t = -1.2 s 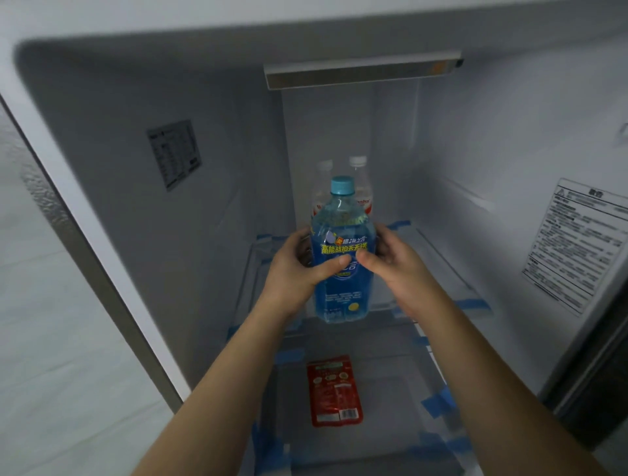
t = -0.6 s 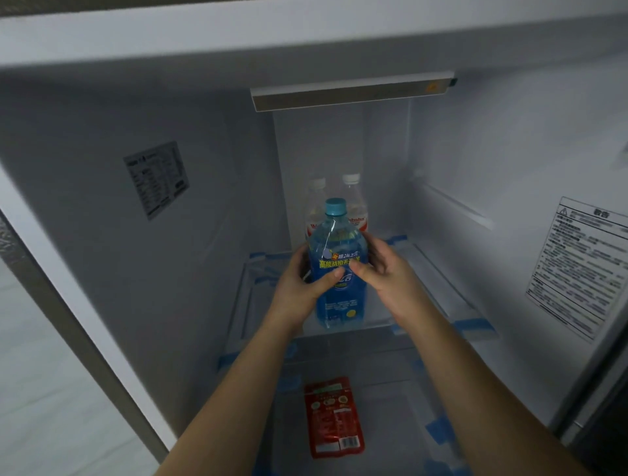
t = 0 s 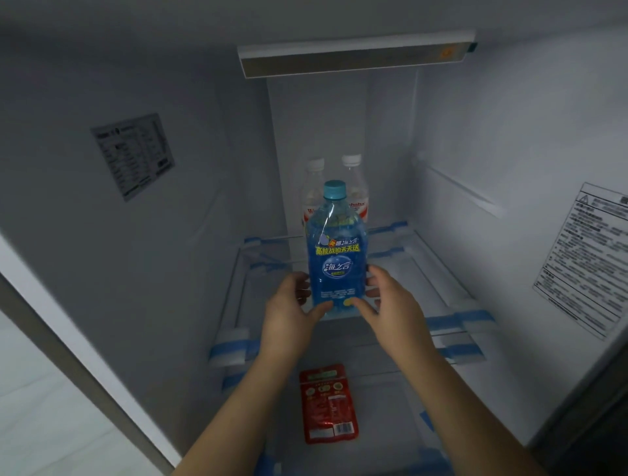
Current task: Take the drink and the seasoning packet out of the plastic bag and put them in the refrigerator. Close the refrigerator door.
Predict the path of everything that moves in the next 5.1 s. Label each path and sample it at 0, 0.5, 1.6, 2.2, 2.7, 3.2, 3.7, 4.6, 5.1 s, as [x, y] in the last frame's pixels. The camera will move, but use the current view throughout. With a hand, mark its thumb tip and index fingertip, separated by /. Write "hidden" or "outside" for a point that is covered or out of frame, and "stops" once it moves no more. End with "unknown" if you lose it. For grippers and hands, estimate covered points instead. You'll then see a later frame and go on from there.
blue drink bottle: [337, 250] [339, 240] stops
left hand: [330, 304]/[309, 278] [332, 288]/[316, 271] [310, 417]/[304, 371] outside/[297, 453] outside outside outside unknown
right hand: [348, 298]/[361, 266] [350, 282]/[360, 257] [344, 407]/[360, 365] outside/[379, 467] outside outside outside unknown

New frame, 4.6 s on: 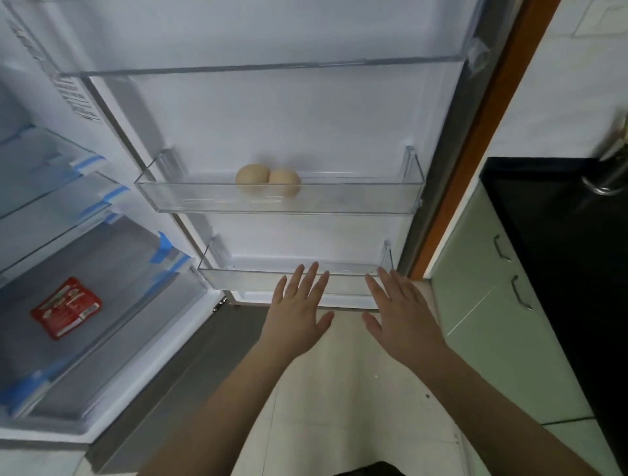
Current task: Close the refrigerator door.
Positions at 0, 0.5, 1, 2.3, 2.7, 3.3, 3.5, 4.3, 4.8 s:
refrigerator door: [289, 128] [287, 138] [289, 160] [174, 280] [136, 262] outside outside outside outside
left hand: [332, 309]/[323, 272] [335, 322]/[323, 277] [318, 344]/[307, 298] outside/[189, 470] outside outside outside outside outside
right hand: [360, 309]/[367, 271] [364, 306]/[368, 269] [353, 345]/[356, 298] outside outside outside/[36, 436] outside outside outside

